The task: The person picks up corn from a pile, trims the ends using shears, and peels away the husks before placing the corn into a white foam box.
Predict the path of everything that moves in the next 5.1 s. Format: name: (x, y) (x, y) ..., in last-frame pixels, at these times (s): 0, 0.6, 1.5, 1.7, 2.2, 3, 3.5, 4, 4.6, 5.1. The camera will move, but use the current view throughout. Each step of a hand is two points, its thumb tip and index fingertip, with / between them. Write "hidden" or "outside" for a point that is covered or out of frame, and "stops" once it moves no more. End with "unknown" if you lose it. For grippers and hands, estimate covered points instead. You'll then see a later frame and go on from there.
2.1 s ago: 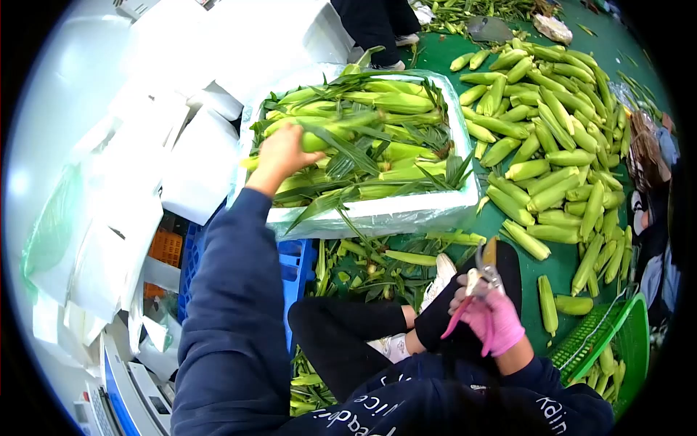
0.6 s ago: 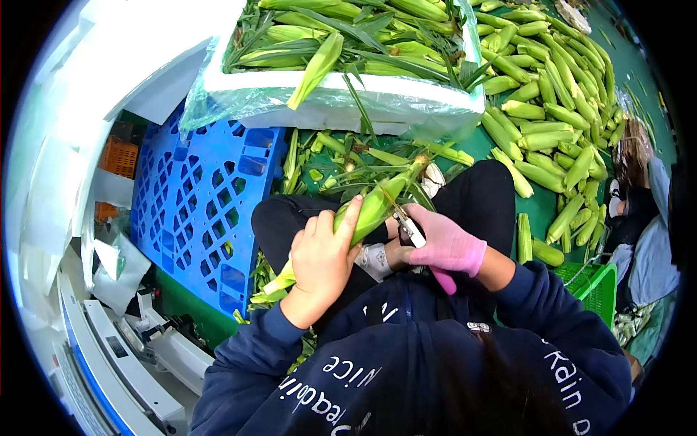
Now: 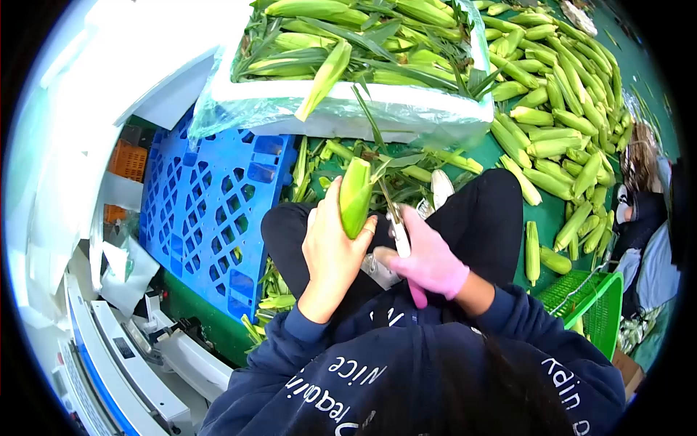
pink-handled pruning shears: (399, 231) (421, 258) (394, 231) (392, 272) (421, 200) (447, 166) (415, 199) (445, 229) (534, 202) (551, 184)
green ear of corn: (355, 198) (307, 207) (341, 206) (340, 225) (304, 276) (278, 243) (348, 240) (397, 257) (485, 198) hidden
left hand: (369, 220)/(334, 179) (262, 181)/(287, 174) (308, 203)/(335, 195) (316, 199)/(348, 193) (281, 264)/(325, 243) (249, 240)/(276, 207) (362, 261)/(350, 220) (395, 278)/(396, 239) (435, 192)/(437, 188) (450, 170)/(454, 165)
right hand: (379, 256)/(391, 218) (406, 278)/(406, 234) (394, 238)/(397, 213) (396, 302)/(382, 287) (415, 214)/(396, 199) (427, 176)/(431, 161) (382, 235)/(379, 225) (429, 253)/(419, 239) (514, 201)/(508, 192) (544, 184)/(547, 175)

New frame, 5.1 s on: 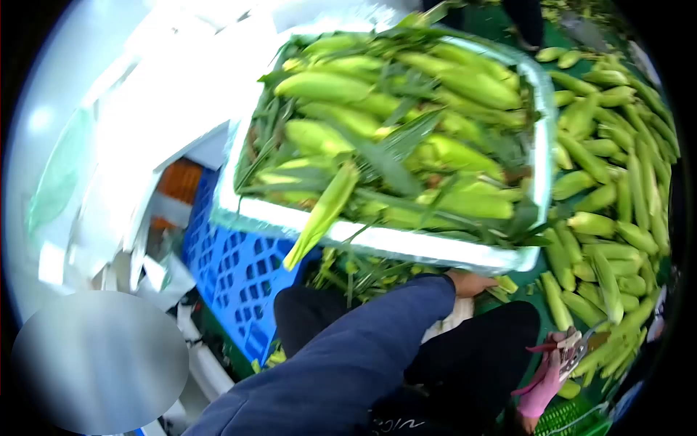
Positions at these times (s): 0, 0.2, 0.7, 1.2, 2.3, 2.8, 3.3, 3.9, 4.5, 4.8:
pink-handled pruning shears: (568, 351) (560, 351) (508, 364) (517, 363) (357, 395) (365, 385) (362, 412) (364, 391) (351, 378) (361, 380)
green ear of corn: (323, 87) (323, 87) (323, 87) (323, 92) (308, 381) (304, 397) (308, 400) (288, 320) (294, 353) (309, 338)
bunch of husk scraps: (419, 275) (397, 296) (327, 256) stops
left hand: (482, 281)/(490, 273) (394, 284)/(408, 277) (339, 243)/(379, 229) (353, 123)/(359, 88) (310, 381)/(325, 361) (312, 391)/(341, 382) (304, 409)/(341, 396) (240, 308)/(250, 308) (252, 357)/(260, 346) (262, 326)/(283, 322)
right hand: (558, 354)/(573, 333) (548, 348)/(565, 327) (485, 380)/(525, 342) (498, 368)/(535, 355) (345, 414)/(350, 377) (354, 400)/(360, 390) (357, 424)/(349, 399) (350, 408)/(361, 379) (332, 390)/(346, 369) (354, 391)/(359, 380)

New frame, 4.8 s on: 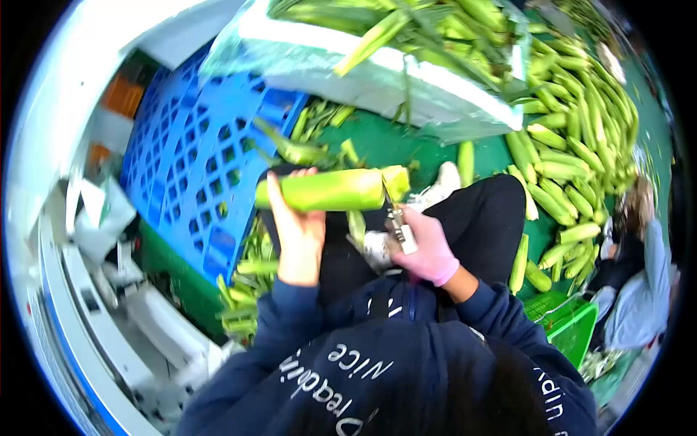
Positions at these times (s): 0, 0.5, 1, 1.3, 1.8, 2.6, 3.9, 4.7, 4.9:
pink-handled pruning shears: (400, 227) (396, 217) (426, 226) (439, 218) (419, 168) (460, 211) (574, 188) (525, 216) (521, 220)
green ear of corn: (327, 190) (318, 215) (349, 212) (321, 251) (305, 271) (409, 229) (537, 175) hidden hidden
green ear of corn: (495, 69) (495, 69) (495, 69) (495, 69) (495, 69) (495, 69) (495, 69) (463, 71) (479, 69)
left hand: (270, 177)/(295, 171) (257, 187)/(288, 178) (310, 173)/(341, 176) (309, 189)/(358, 191) (276, 239)/(301, 214) (373, 192)/(376, 185) (520, 141)/(512, 161) (465, 89)/(456, 65) (478, 87)/(461, 60)
right hand: (393, 245)/(396, 228) (373, 253)/(371, 217) (399, 252)/(397, 226) (430, 245)/(403, 221) (401, 180)/(407, 154) (440, 228)/(431, 209) (572, 185)/(558, 166) (520, 217)/(511, 205) (518, 220)/(506, 209)

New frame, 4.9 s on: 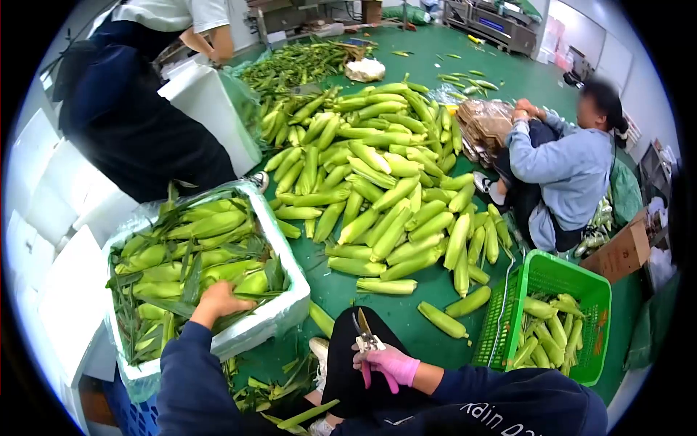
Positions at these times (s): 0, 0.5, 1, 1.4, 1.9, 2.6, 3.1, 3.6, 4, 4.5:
pink-handled pruning shears: (369, 344) (296, 402) (277, 423) (284, 423) (268, 403) (289, 432) (292, 424) (309, 425) (294, 410) (293, 422)
green ear of corn: (246, 286) (214, 432) outside outside outside outside (274, 435) outside outside outside
left hand: (252, 306)/(235, 290) (186, 418)/(217, 404) outside/(259, 432) outside outside outside/(232, 428) (249, 427)/(264, 414) outside/(295, 433) outside/(269, 433) outside/(254, 418)
right hand: (360, 355)/(355, 348) (301, 424)/(285, 403) (288, 433)/(270, 418) outside/(290, 432) (267, 398)/(261, 400) (280, 428)/(271, 435) outside/(281, 414) (315, 435)/(297, 424) (293, 421)/(285, 414) outside/(286, 429)

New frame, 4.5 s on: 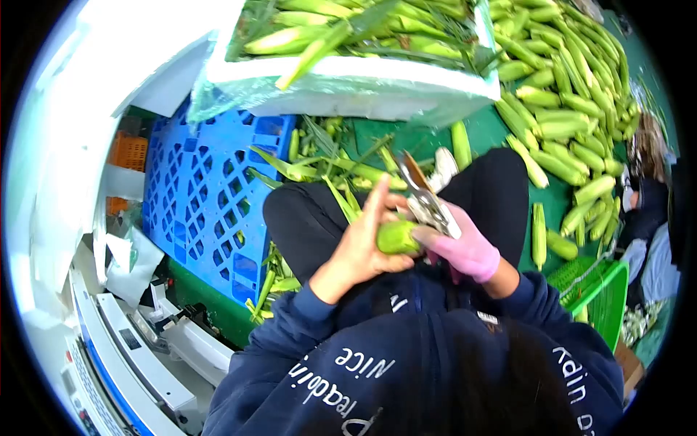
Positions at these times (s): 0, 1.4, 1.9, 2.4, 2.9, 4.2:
pink-handled pruning shears: (430, 209) (566, 136) (476, 165) (434, 182) (441, 212) (433, 202)
green ear of corn: (400, 238) (516, 138) hidden hidden hidden hidden
green ear of corn: (285, 41) (285, 41) (348, 19) (350, 209) (366, 224) (350, 169)
slender corn husk shoot: (315, 52) (315, 52) (368, 65) (245, 245) stops
left hand: (411, 267)/(383, 174) (370, 84)/(370, 63) (365, 32)/(348, 2) (317, 178)/(358, 178) (340, 202)/(385, 207) (299, 176)/(310, 159)
right hand: (414, 236)/(406, 214) (557, 139)/(552, 124) (464, 169)/(472, 151) (427, 208)/(422, 187) (440, 237)/(432, 201) (421, 229)/(414, 208)

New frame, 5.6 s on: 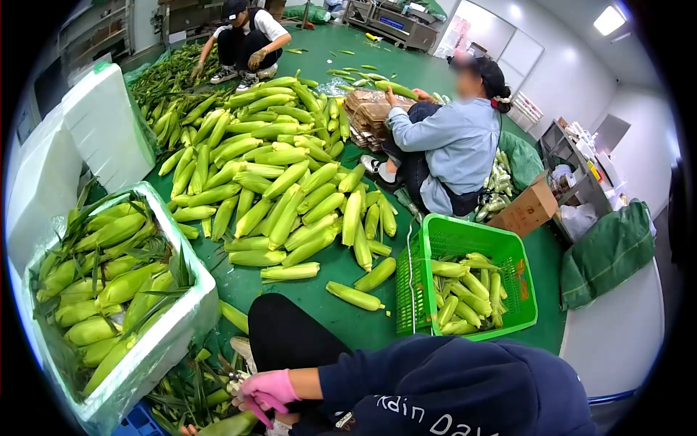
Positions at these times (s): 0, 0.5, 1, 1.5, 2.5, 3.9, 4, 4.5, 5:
pink-handled pruning shears: (240, 387) (234, 378) (240, 368) (235, 380) (303, 161) (280, 298) (279, 298) (283, 301) (241, 389)
green ear of corn: (227, 426) (228, 407) (225, 405) (218, 401) (259, 194) hidden hidden hidden hidden
green ear of corn: (147, 303) (147, 303) (147, 303) (147, 303) (147, 303) (147, 303) (147, 303) (132, 281) outside
trimmed ear of corn: (234, 317) (234, 317) (234, 317) (234, 317) (234, 317) (242, 176) (249, 168) (249, 168) hidden
left hand: outside/(174, 430) (225, 403)/(218, 393) (199, 405)/(188, 396) (217, 400)/(219, 413) (249, 359)/(240, 338) (220, 221)/(213, 203) (145, 231)/(149, 233) (135, 297)/(118, 284) outside/(202, 420)
right hand: (238, 395)/(236, 397) (229, 396)/(239, 402) (247, 395)/(238, 389) (232, 401)/(219, 388) (295, 177)/(287, 172) (281, 299)/(267, 299) (282, 302)/(266, 300) (284, 302)/(269, 302) (255, 417)/(220, 384)

